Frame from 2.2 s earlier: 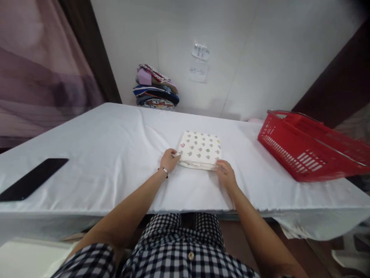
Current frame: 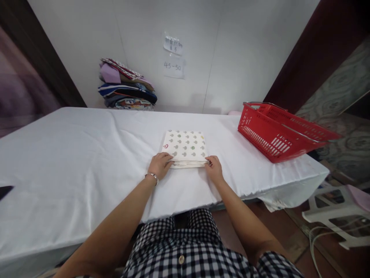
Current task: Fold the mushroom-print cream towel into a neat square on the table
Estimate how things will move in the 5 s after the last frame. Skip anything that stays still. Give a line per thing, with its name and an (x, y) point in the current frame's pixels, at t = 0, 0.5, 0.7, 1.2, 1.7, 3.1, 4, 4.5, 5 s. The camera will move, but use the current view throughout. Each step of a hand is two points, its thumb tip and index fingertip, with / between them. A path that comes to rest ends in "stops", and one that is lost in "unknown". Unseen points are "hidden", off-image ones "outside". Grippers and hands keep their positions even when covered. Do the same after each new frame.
left hand: (172, 161)/(173, 158) (181, 163)/(179, 157) (194, 164)/(192, 157) (170, 159)/(173, 158) (165, 163)/(171, 160) (175, 164)/(177, 162) (171, 162)/(174, 161) (170, 165)/(174, 162) (165, 163)/(172, 161)
right hand: (207, 164)/(205, 159) (206, 162)/(204, 160) (204, 161)/(202, 158) (206, 162)/(206, 159) (207, 163)/(205, 157) (198, 165)/(194, 162) (196, 166)/(194, 163) (198, 167)/(193, 163) (200, 167)/(193, 163)

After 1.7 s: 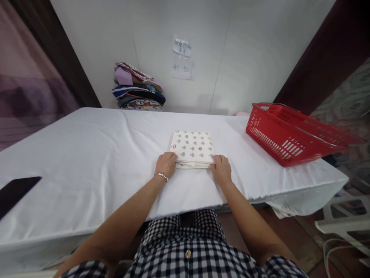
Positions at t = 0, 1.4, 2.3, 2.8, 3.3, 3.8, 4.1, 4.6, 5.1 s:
left hand: (173, 161)/(178, 159) (182, 162)/(184, 161) (179, 161)/(182, 160) (178, 164)/(182, 161) (173, 162)/(180, 160) (188, 157)/(190, 152) (191, 161)/(193, 153) stops
right hand: (214, 164)/(212, 158) (204, 165)/(201, 162) (203, 166)/(200, 163) (204, 167)/(200, 163) (207, 167)/(200, 163) (206, 169)/(199, 166) (202, 160)/(196, 159) (195, 142)/(200, 136) (167, 144)/(168, 138)

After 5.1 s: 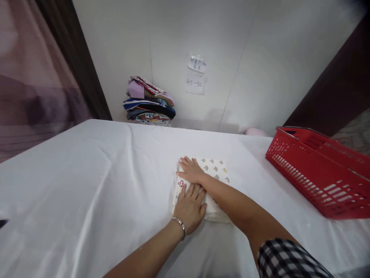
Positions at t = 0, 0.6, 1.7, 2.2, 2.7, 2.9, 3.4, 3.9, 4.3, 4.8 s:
mushroom-print cream towel: (202, 187) (203, 184) (207, 189) (207, 187) (206, 186) (206, 187) (207, 189) (206, 188) (209, 185) (211, 187)
left hand: (206, 204)/(207, 190) (206, 203)/(208, 190) (194, 213)/(198, 206) (198, 209)/(199, 207) (201, 211)/(203, 206) (201, 208)/(201, 209) (203, 212)/(207, 206) (206, 219)/(206, 213) (214, 211)/(215, 211) (206, 215)/(206, 214)
right hand: (176, 174)/(177, 163) (205, 169)/(207, 162) (225, 219)/(219, 212) (224, 215)/(218, 210) (223, 211)/(216, 205) (224, 211)/(218, 206) (224, 216)/(218, 211) (221, 223)/(218, 214) (234, 209)/(228, 203) (211, 215)/(206, 201)

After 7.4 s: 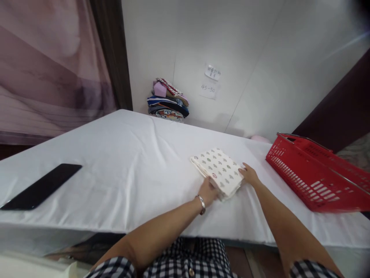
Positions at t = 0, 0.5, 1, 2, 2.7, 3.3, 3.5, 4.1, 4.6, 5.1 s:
mushroom-print cream towel: (219, 171) (222, 170) (222, 175) (225, 178) (224, 178) stops
left hand: (218, 191)/(213, 179) (193, 168)/(198, 161) (196, 181)/(199, 177) (206, 184)/(206, 187) (198, 177)/(203, 173) (203, 161)/(205, 157) (206, 156)/(205, 153) (208, 151)/(204, 156) (215, 169)/(215, 168) (210, 182)/(212, 178)
right hand: (239, 169)/(241, 165) (219, 188)/(217, 181) (237, 198)/(229, 187) (225, 201)/(221, 196) (205, 189)/(204, 190) (203, 191)/(203, 193) (204, 189)/(203, 192) (202, 191)/(201, 194) (204, 190)/(201, 189) (221, 194)/(220, 192)

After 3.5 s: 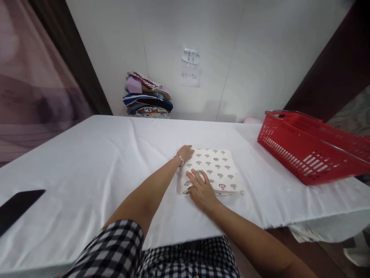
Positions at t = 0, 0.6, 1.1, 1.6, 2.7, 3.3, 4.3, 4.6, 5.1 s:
left hand: (193, 151)/(192, 147) (195, 145)/(191, 151) (201, 163)/(202, 162) (198, 178)/(201, 173) (220, 173)/(219, 166) (224, 175)/(221, 165) (233, 182)/(227, 166) (220, 180)/(217, 167) (202, 176)/(199, 165)
right hand: (191, 188)/(191, 191) (189, 190)/(189, 193) (191, 189)/(189, 188) (210, 189)/(209, 187) (224, 189)/(221, 185) (228, 192)/(224, 190) (240, 194)/(239, 180) (238, 200)/(237, 186) (211, 180)/(214, 167)

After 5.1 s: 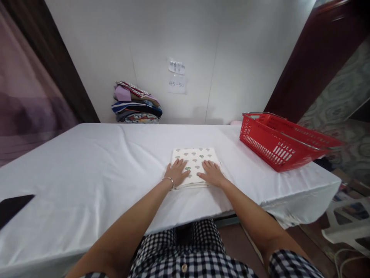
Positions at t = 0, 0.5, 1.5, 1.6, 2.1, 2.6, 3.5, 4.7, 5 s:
mushroom-print cream towel: (195, 166) (195, 167) (178, 159) (177, 161) (178, 161) (184, 161) stops
left hand: (189, 170)/(187, 161) (191, 158)/(186, 151) (169, 142)/(164, 136) (168, 145)/(163, 139) (180, 166)/(177, 159) (176, 181)/(179, 171) (165, 177)/(167, 172) (168, 178)/(169, 179) (168, 179)/(170, 179)
right hand: (197, 173)/(200, 162) (201, 156)/(205, 149) (187, 162)/(192, 154) (187, 155)/(191, 148) (187, 154)/(190, 148) (207, 165)/(208, 164) (172, 171)/(171, 172) (177, 180)/(170, 178) (178, 181)/(171, 181)

